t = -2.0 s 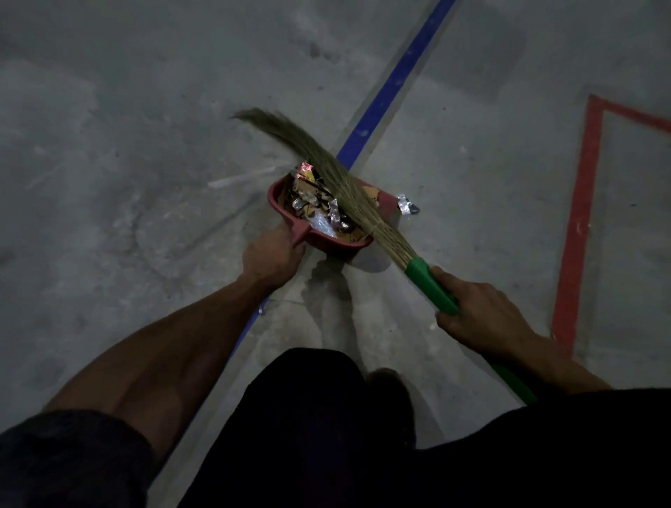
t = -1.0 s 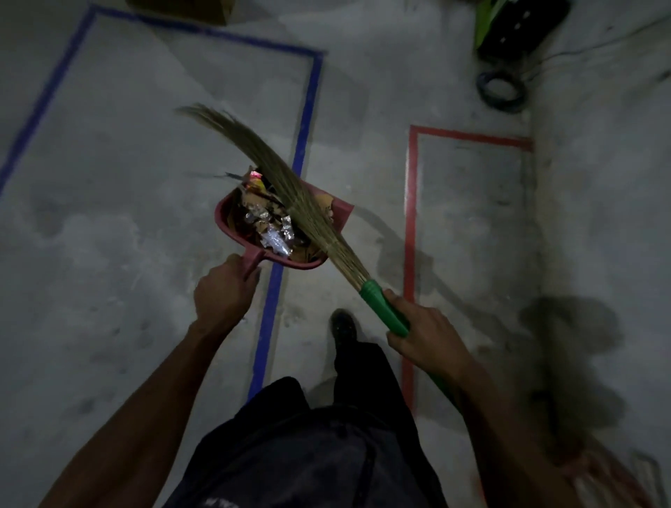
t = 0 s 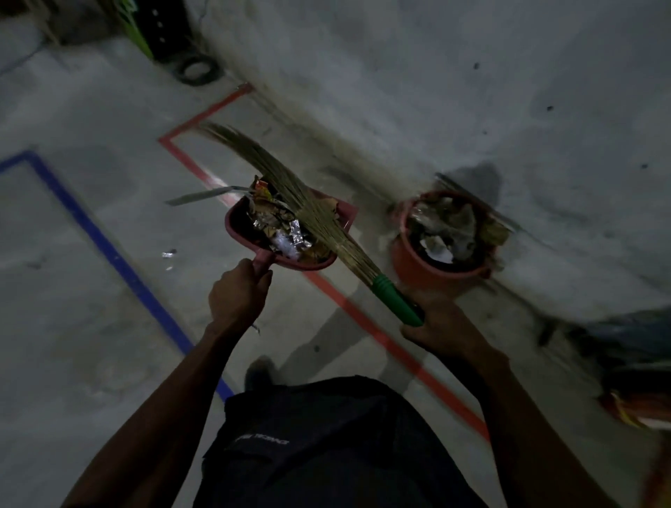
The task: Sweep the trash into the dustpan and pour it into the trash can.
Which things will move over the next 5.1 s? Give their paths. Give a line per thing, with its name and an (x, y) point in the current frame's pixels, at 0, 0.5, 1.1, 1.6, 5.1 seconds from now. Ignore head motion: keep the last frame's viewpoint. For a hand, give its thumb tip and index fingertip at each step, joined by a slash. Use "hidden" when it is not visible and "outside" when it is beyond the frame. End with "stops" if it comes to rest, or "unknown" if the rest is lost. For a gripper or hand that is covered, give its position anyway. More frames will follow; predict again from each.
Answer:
red plastic dustpan: (287, 230) (438, 230) (479, 212) (496, 213) (472, 220)
grass broom with green handle: (380, 283) (525, 291) (557, 252) (574, 236) (535, 243)
pile of wrappers and cardboard scraps: (280, 223) (432, 221) (472, 209) (485, 205) (491, 206)
left hand: (267, 273)/(251, 278) (422, 256)/(403, 258) (461, 230)/(446, 231) (486, 222)/(474, 224) (473, 223)/(468, 226)
right hand: (396, 327)/(393, 282) (546, 335)/(540, 293) (577, 280)/(568, 255) (599, 254)/(583, 233) (551, 256)/(541, 250)

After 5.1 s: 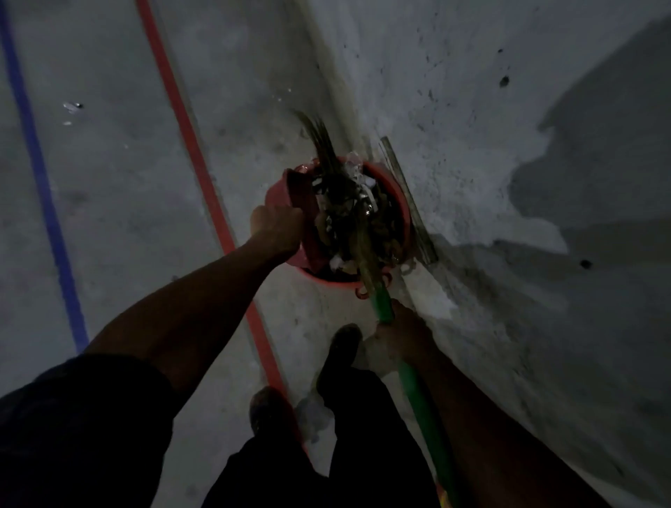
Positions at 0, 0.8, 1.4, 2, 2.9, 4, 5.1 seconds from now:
red plastic dustpan: (299, 220) (195, 311) outside outside outside outside outside
grass broom with green handle: (379, 293) (342, 389) (130, 342) outside outside outside (13, 128)
pile of wrappers and cardboard scraps: (348, 212) (305, 247) (305, 247) hidden hidden hidden hidden
left hand: (290, 225)/(293, 226) (175, 340)/(199, 314) outside outside outside outside outside
right hand: (378, 323)/(384, 307) (335, 444)/(351, 401) (144, 396)/(162, 392) outside outside outside (4, 147)/(23, 133)

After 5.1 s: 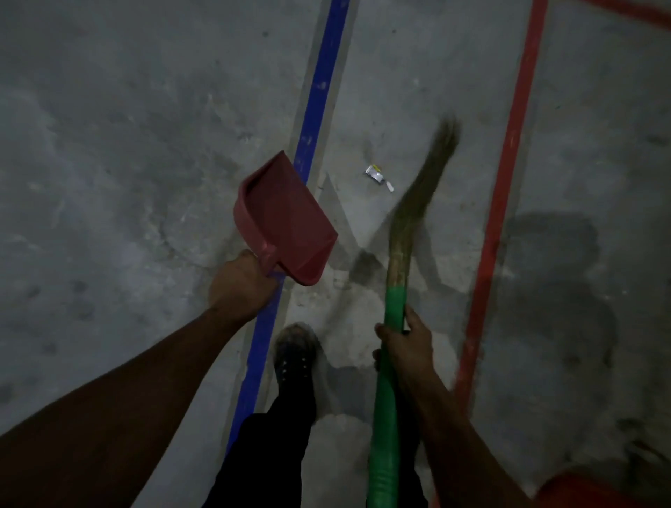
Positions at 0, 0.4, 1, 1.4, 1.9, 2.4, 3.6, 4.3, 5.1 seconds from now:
red plastic dustpan: (285, 220) (287, 228) (334, 238) (337, 226) (340, 220) (334, 219) (306, 251) (286, 280) (290, 283)
grass broom with green handle: (396, 290) (402, 262) (432, 247) (446, 208) (419, 286) (405, 265) (394, 270) (379, 305) (369, 339)
silver foil wrapper: (374, 174) (374, 174) (374, 174) (374, 174) (328, 198) (314, 196) (287, 226) (269, 252) (267, 267)
left hand: (272, 273)/(257, 273) (280, 277)/(270, 286) (321, 283)/(319, 285) (323, 265)/(315, 278) (327, 257)/(321, 267) (319, 258)/(304, 264) (291, 300)/(275, 306) (271, 335)/(257, 336) (271, 334)/(258, 336)
right hand: (379, 327)/(399, 297) (387, 305)/(401, 273) (442, 284)/(445, 247) (452, 246)/(460, 212) (438, 329)/(433, 288) (421, 301)/(414, 263) (410, 304)/(404, 270) (399, 334)/(385, 307) (397, 375)/(381, 337)

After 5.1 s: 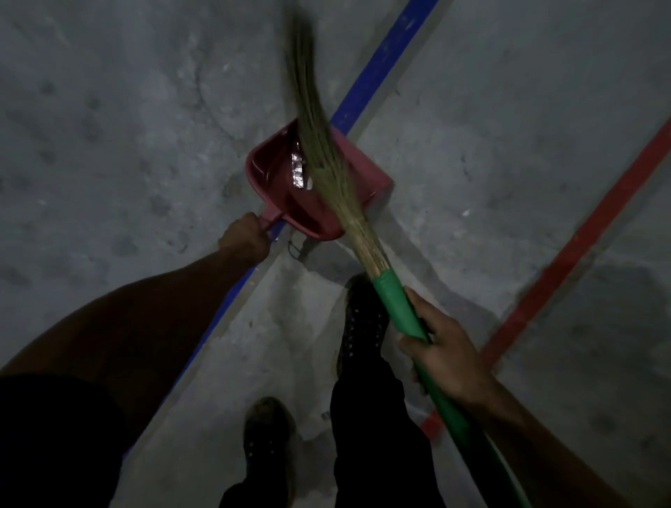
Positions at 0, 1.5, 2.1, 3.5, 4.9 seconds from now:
red plastic dustpan: (315, 181) hidden hidden outside hidden
grass broom with green handle: (384, 275) hidden hidden hidden outside

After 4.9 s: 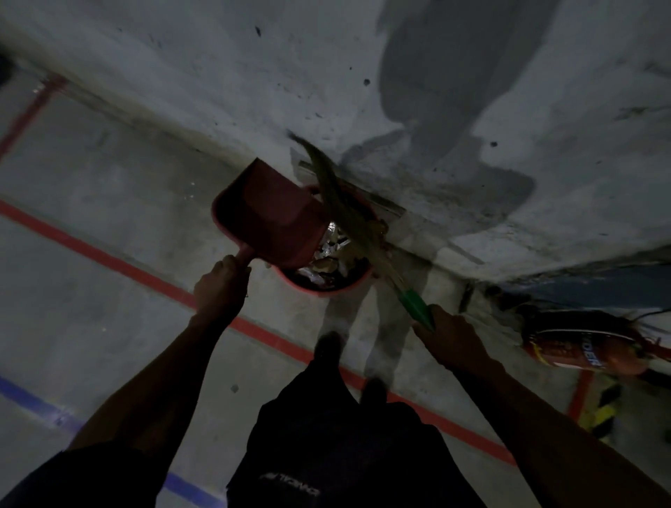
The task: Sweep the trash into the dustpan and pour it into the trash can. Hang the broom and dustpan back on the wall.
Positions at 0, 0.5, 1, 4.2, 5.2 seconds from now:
red plastic dustpan: (270, 216) (259, 267) (328, 415) outside outside
grass broom with green handle: (407, 295) (411, 303) (439, 424) outside outside
left hand: (245, 271)/(230, 274) (260, 330)/(253, 331) (351, 422)/(355, 425) outside outside
right hand: (411, 323)/(422, 322) (417, 334)/(425, 334) (467, 476)/(467, 446) outside outside

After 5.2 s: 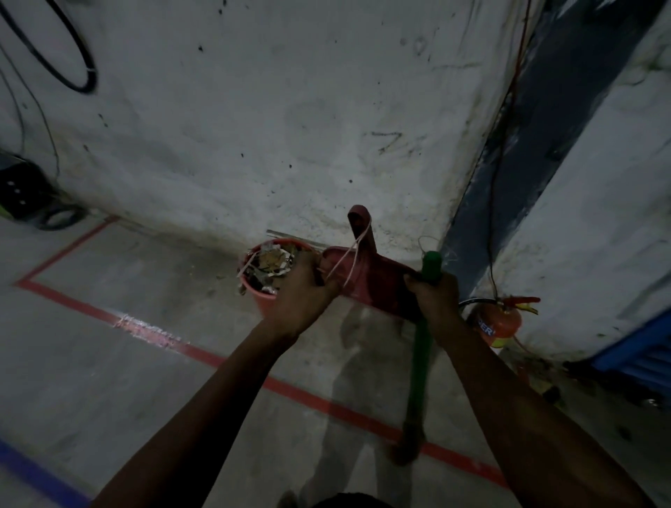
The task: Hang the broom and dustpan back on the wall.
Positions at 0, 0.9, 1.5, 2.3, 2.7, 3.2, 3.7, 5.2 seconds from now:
red plastic dustpan: (367, 278) (379, 286) (444, 301) (565, 211) (597, 153) outside outside outside
grass broom with green handle: (416, 403) (417, 412) (484, 410) (617, 299) outside outside outside outside
left hand: (343, 276)/(334, 271) (404, 116)/(416, 119) (462, 107)/(454, 97) outside outside outside outside outside
right hand: (404, 278)/(413, 276) (413, 287)/(425, 288) (467, 300)/(479, 295) (638, 159)/(661, 159) outside outside outside outside

